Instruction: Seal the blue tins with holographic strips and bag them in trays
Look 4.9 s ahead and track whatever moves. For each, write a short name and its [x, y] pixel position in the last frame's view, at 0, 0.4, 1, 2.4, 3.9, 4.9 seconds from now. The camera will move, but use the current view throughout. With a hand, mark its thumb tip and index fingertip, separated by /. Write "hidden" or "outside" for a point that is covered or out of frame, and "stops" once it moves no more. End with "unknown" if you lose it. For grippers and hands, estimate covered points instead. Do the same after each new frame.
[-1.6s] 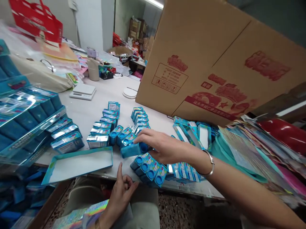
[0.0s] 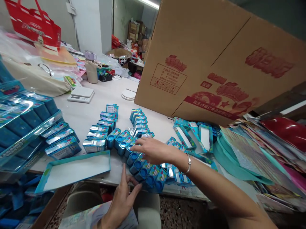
holographic sticker sheet: [91, 218] [123, 217] [137, 220] outside outside outside
holographic strip: hidden hidden hidden [152, 182] [161, 181] [161, 181]
holographic strip: hidden hidden hidden hidden [150, 220] [161, 195]
left hand: [137, 181]/[124, 163] [119, 164]/[114, 150] [147, 197]/[145, 206] [151, 186]/[149, 197] [148, 221]/outside [162, 204]/[157, 211]
right hand: [145, 153]/[132, 150] [144, 227]/[143, 189] [155, 210]/[148, 200] [159, 172]/[158, 177] outside/[151, 217] [168, 186]/[167, 189]

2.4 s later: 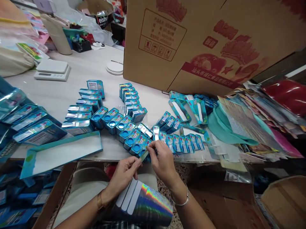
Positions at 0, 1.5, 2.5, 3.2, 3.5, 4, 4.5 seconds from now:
holographic sticker sheet: [142, 202] [123, 210] [144, 203] [144, 203] [144, 203] [126, 206] [128, 196]
holographic strip: [144, 156] [153, 153] [153, 153] [153, 153] [153, 153] [153, 153] hidden
holographic strip: hidden [142, 188] [153, 167] [147, 150] stops
holographic strip: hidden hidden hidden hidden hidden [148, 190] [141, 177]
left hand: [143, 159]/[142, 168] [139, 188]/[141, 195] [153, 173]/[149, 178] [150, 160]/[145, 172] [149, 169]/[146, 178] [146, 185]/[139, 197] [132, 186]/[138, 166]
right hand: [150, 147]/[149, 150] [149, 195]/[142, 185] [159, 157]/[158, 160] [156, 148]/[156, 144] [162, 160]/[159, 152] [150, 191]/[146, 182] [148, 167]/[148, 173]

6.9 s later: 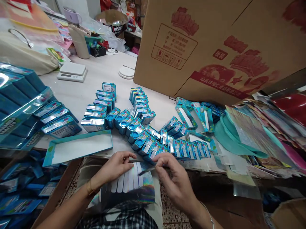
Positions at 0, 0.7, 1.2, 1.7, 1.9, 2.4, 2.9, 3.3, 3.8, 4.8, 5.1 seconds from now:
holographic sticker sheet: [127, 188] [136, 178] [136, 178] [129, 198] [129, 200] [126, 193] [123, 184] [133, 174] stops
holographic strip: [147, 170] [139, 142] [140, 140] [141, 140] [141, 140] [141, 140] [141, 140] hidden hidden hidden hidden
holographic strip: hidden hidden hidden hidden [154, 189] [148, 181] [148, 175] [134, 145] [133, 135] [135, 135] [135, 134]
left hand: [136, 167]/[137, 161] [137, 146]/[135, 156] [139, 146]/[135, 158] [145, 181]/[144, 182] [143, 180]/[141, 185] [136, 173]/[135, 177] [129, 162]/[131, 159] [132, 158]/[134, 154] [132, 138]/[131, 148] [133, 138]/[134, 144] [137, 147]/[137, 152]
right hand: [158, 165]/[157, 170] [144, 134]/[144, 138] [147, 133]/[143, 129] [156, 183]/[152, 178] [157, 186]/[152, 179] [152, 177]/[147, 169] [154, 168]/[152, 173] [138, 136]/[139, 140] [138, 128]/[137, 130] [142, 127]/[138, 125] [144, 125]/[141, 122]

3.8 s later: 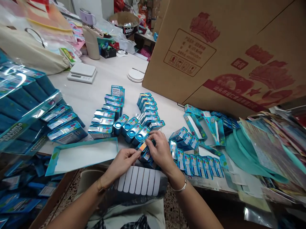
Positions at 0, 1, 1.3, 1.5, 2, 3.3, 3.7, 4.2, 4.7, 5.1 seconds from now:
holographic sticker sheet: [138, 186] [138, 186] [138, 186] [138, 186] [135, 204] [138, 190] stops
holographic strip: [142, 147] [144, 147] [145, 146] [149, 150] [149, 150] hidden hidden hidden hidden hidden
holographic strip: hidden hidden hidden hidden [183, 220] [158, 174] [137, 144] [138, 136] [139, 137] [141, 140]
left hand: [142, 151]/[139, 161] [143, 151]/[142, 157] [147, 162]/[145, 166] [145, 165]/[144, 167] [148, 167]/[147, 171] [136, 171]/[137, 157] [136, 145]/[134, 154] [137, 140]/[136, 149] [137, 139]/[135, 150] [136, 145]/[135, 152]
right hand: [148, 139]/[147, 142] [152, 137]/[147, 135] [155, 138]/[151, 134] [165, 170]/[161, 163] [172, 197]/[168, 190] [164, 156]/[163, 158] [143, 135]/[144, 134] [145, 130]/[142, 131] [144, 131]/[143, 125] [155, 130]/[151, 123]

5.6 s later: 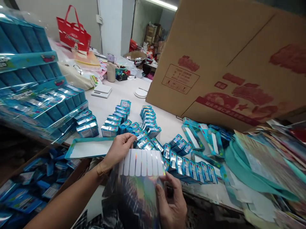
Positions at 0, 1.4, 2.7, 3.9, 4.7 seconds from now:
holographic sticker sheet: [138, 184] [171, 182] [152, 192] [136, 184] [133, 171]
holographic strip: hidden hidden hidden [140, 162] [129, 136]
left hand: [137, 136]/[135, 144] [167, 166]/[154, 175] [160, 176]/[153, 183] [145, 151]/[139, 161] [115, 136]/[125, 139]
right hand: [161, 186]/[165, 174] [216, 196]/[204, 168] [215, 201]/[201, 195] [148, 164]/[146, 158] [135, 128]/[136, 132]

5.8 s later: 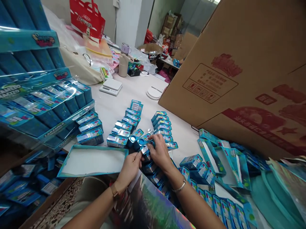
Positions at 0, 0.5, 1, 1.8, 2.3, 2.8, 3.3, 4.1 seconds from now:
holographic sticker sheet: [151, 207] [151, 207] [151, 207] [127, 221] outside [129, 201] [125, 200] [125, 200]
teal cardboard tray: [94, 162] [93, 165] [131, 109] [179, 138] stops
holographic strip: hidden hidden hidden hidden [130, 192] [138, 166] [137, 149] [142, 140]
right hand: [150, 144]/[148, 140] [108, 168]/[112, 159] [141, 143]/[141, 142] [145, 189]/[138, 182] [142, 191]/[134, 189] [146, 160]/[147, 165] [140, 141]/[144, 143] [145, 136]/[145, 137]

